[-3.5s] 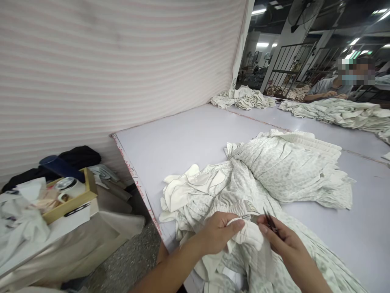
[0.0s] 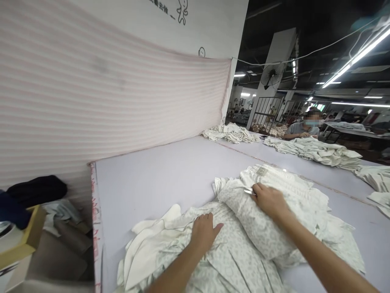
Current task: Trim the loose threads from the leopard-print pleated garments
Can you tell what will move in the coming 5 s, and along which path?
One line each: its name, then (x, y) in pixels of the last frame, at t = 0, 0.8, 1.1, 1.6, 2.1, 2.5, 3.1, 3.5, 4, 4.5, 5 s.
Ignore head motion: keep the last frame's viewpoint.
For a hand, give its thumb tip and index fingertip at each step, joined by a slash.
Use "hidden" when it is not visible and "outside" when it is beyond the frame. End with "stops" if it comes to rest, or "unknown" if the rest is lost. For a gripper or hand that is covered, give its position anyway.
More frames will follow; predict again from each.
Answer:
black thread snips: (250, 192) (237, 285) outside outside outside outside outside outside outside outside outside
bundle of leopard-print garments: (244, 236) (245, 256) (240, 259) (245, 264) (243, 265) (241, 265) (242, 263) (241, 269) (237, 261) (234, 255) (236, 252)
left hand: (220, 225)/(213, 222) (180, 272)/(177, 260) (164, 256)/(165, 263) outside unknown

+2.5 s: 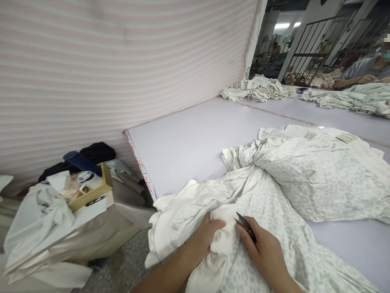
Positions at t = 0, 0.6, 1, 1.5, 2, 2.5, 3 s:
black thread snips: (246, 225) (247, 224) (279, 234) (268, 225) (261, 224) (255, 229) (246, 235)
bundle of leopard-print garments: (267, 202) (267, 200) (268, 203) (262, 199) (257, 196) (259, 195) (260, 200)
left hand: (226, 223)/(227, 212) (227, 225)/(230, 213) (247, 258)/(254, 256) unknown
right hand: (238, 226)/(240, 226) (241, 222)/(241, 227) (277, 218)/(272, 226) (262, 225)/(260, 230) (254, 228)/(253, 225) unknown

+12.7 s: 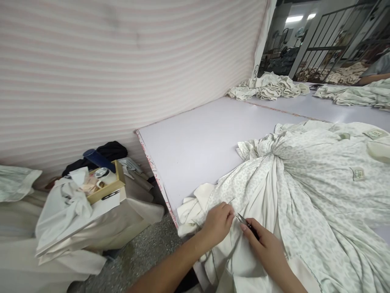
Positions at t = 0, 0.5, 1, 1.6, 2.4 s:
black thread snips: (247, 225) (240, 222) (267, 237) (317, 264) (295, 269)
bundle of leopard-print garments: (283, 194) (284, 192) (290, 198) (288, 204) (286, 204)
left hand: (231, 214)/(233, 219) (225, 209)/(226, 215) (240, 228)/(224, 228) (273, 269)/(287, 287) (273, 251)/(276, 259)
right hand: (243, 223)/(243, 231) (236, 222)/(241, 232) (329, 248)/(320, 263) (317, 268)/(308, 277) (293, 269)/(288, 270)

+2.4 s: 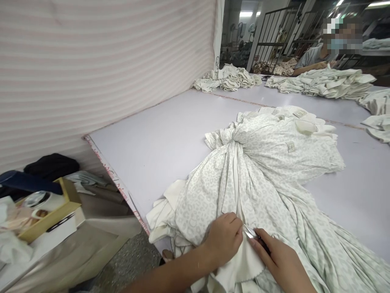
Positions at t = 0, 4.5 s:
black thread snips: (253, 236) (216, 202)
bundle of leopard-print garments: (245, 184) (247, 176)
left hand: (237, 227)/(240, 233) (194, 208)/(202, 203)
right hand: (251, 237)/(250, 238) (210, 203)/(213, 206)

